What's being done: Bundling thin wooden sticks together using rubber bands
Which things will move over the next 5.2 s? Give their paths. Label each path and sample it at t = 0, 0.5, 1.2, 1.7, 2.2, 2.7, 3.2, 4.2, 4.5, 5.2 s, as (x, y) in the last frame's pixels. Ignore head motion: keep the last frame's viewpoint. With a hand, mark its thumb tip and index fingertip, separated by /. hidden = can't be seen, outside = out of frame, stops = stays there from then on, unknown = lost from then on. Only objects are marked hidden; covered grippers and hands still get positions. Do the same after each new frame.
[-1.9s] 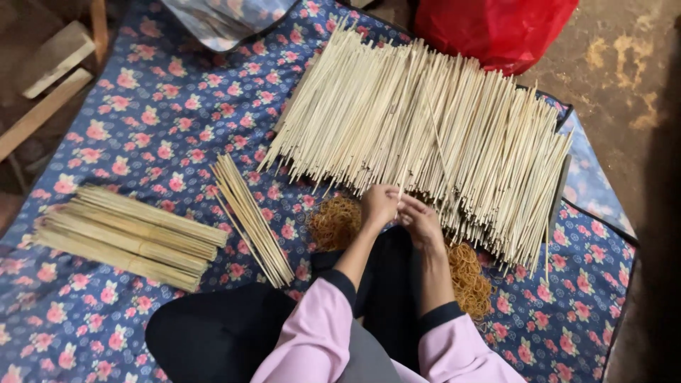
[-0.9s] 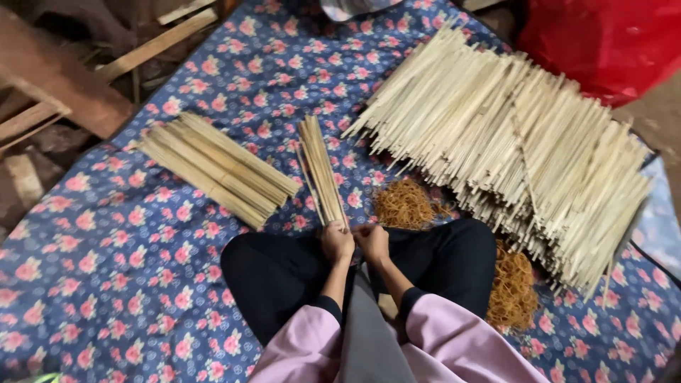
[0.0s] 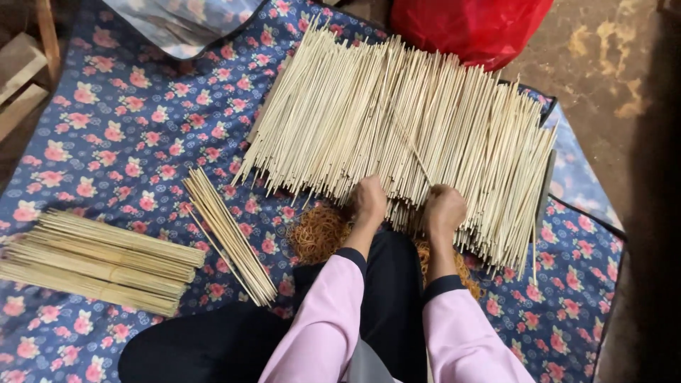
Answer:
dark-speckled wooden stick: (410, 144) (395, 132) (355, 174) hidden hidden hidden hidden hidden hidden hidden
left hand: (375, 189)/(377, 188) (387, 192)/(387, 186) (337, 250)/(336, 238) (255, 285)/(256, 279) (281, 258)/(278, 252) (381, 187)/(385, 185) (382, 184)/(385, 183) (275, 277)/(271, 271) (287, 264)/(281, 259) (391, 172)/(393, 167)
right hand: (435, 194)/(430, 193) (392, 187)/(395, 182) (343, 223)/(347, 218) (256, 271)/(254, 267) (287, 247)/(288, 239) (408, 183)/(411, 176) (405, 184)/(411, 179) (278, 274)/(279, 266) (289, 263)/(288, 255) (402, 176)/(407, 173)

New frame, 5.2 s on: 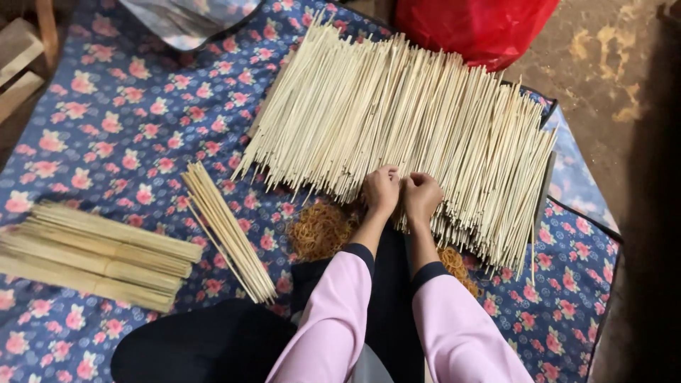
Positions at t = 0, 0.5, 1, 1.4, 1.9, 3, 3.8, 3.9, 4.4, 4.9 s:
few thin wooden sticks: hidden hidden (401, 146) (306, 202) (233, 238) hidden hidden hidden hidden hidden
few thin wooden sticks: hidden hidden hidden hidden hidden hidden (283, 195) (255, 205) hidden hidden
left hand: (394, 174)/(396, 169) (391, 176)/(394, 172) (389, 211)/(392, 200) (318, 265)/(316, 253) (259, 294)/(260, 290) (393, 188)/(396, 185) (313, 261)/(310, 252) (291, 270)/(287, 263) (296, 256)/(294, 249) (368, 183)/(370, 178)
right hand: (405, 179)/(410, 176) (407, 186)/(408, 182) (395, 200)/(403, 196) (313, 256)/(319, 246) (268, 280)/(268, 268) (401, 179)/(405, 174) (311, 268)/(312, 260) (290, 276)/(292, 268) (303, 259)/(305, 252) (380, 183)/(384, 179)

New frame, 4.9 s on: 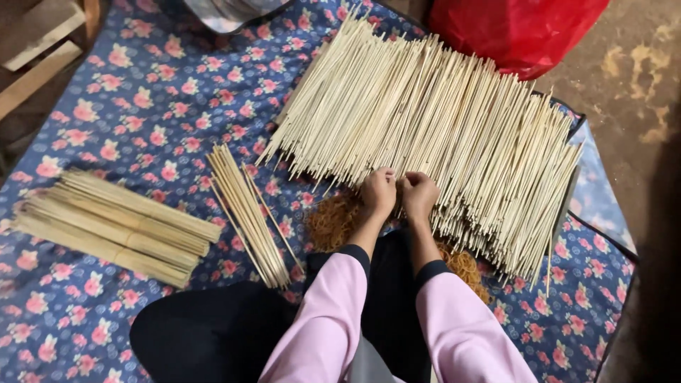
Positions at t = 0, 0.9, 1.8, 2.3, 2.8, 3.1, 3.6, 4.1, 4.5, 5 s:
few thin wooden sticks: hidden hidden (404, 132) (383, 150) (268, 204) hidden hidden hidden hidden hidden
few thin wooden sticks: hidden hidden hidden hidden hidden hidden hidden (404, 144) (378, 174) (266, 204)
left hand: (390, 178)/(393, 173) (385, 174)/(388, 171) (387, 184)/(393, 178) (379, 215)/(376, 204) (293, 264)/(290, 255) (298, 258)/(294, 252) (375, 208)/(374, 202) (390, 207)/(385, 198) (368, 241)/(362, 235) (293, 265)/(290, 268)
right hand: (402, 179)/(406, 175) (399, 176)/(399, 171) (407, 188)/(412, 182) (369, 219)/(375, 209) (294, 270)/(295, 259) (298, 265)/(299, 254) (390, 194)/(395, 189) (389, 202)/(394, 196) (364, 235)/(369, 226) (296, 262)/(298, 253)

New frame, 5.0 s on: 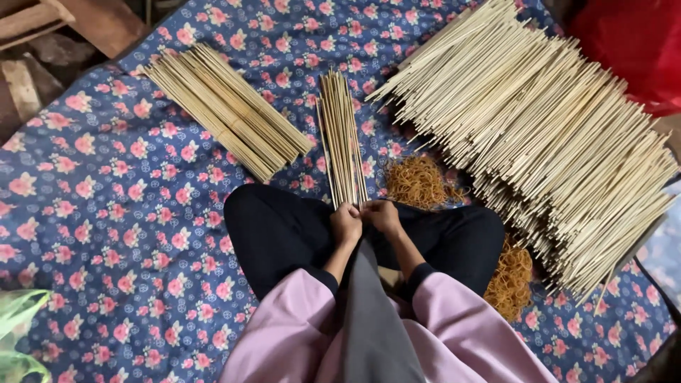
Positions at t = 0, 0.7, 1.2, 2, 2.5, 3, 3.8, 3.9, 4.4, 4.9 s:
few thin wooden sticks: hidden hidden (516, 126) (443, 151) (350, 150) hidden hidden hidden hidden hidden
few thin wooden sticks: hidden hidden hidden hidden hidden hidden hidden (510, 134) (440, 151) (349, 148)
left hand: (359, 213)/(357, 215) (450, 187)/(453, 183) (481, 171)/(481, 170) (427, 202)/(427, 194) (355, 215)/(357, 212) (402, 195)/(401, 191) (469, 174)/(472, 170) (469, 174)/(472, 170) (422, 206)/(422, 194) (358, 216)/(359, 213)
right hand: (360, 212)/(363, 205) (477, 182)/(481, 178) (480, 178)/(487, 174) (427, 201)/(432, 195) (356, 219)/(361, 211) (419, 195)/(421, 190) (480, 183)/(488, 179) (482, 182)/(489, 180) (420, 199)/(425, 193) (356, 217)/(360, 209)

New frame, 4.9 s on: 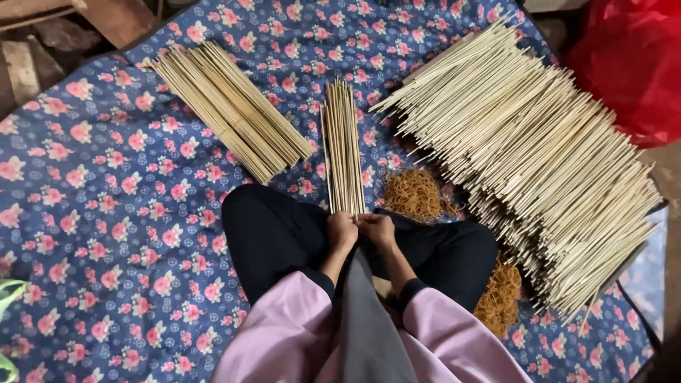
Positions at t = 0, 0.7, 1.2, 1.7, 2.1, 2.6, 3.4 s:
few thin wooden sticks: hidden hidden hidden (509, 151) (381, 146) hidden hidden
left hand: (357, 223)/(358, 219) (452, 191)/(457, 190) (469, 192)/(472, 192) (460, 216)/(457, 206) (382, 229)/(378, 221) (370, 217)/(363, 219) (469, 176)/(471, 173)
right hand: (354, 224)/(358, 216) (480, 193)/(485, 188) (477, 187)/(486, 184) (467, 207)/(470, 203) (377, 224)/(382, 215) (368, 218)/(372, 212) (475, 174)/(482, 173)

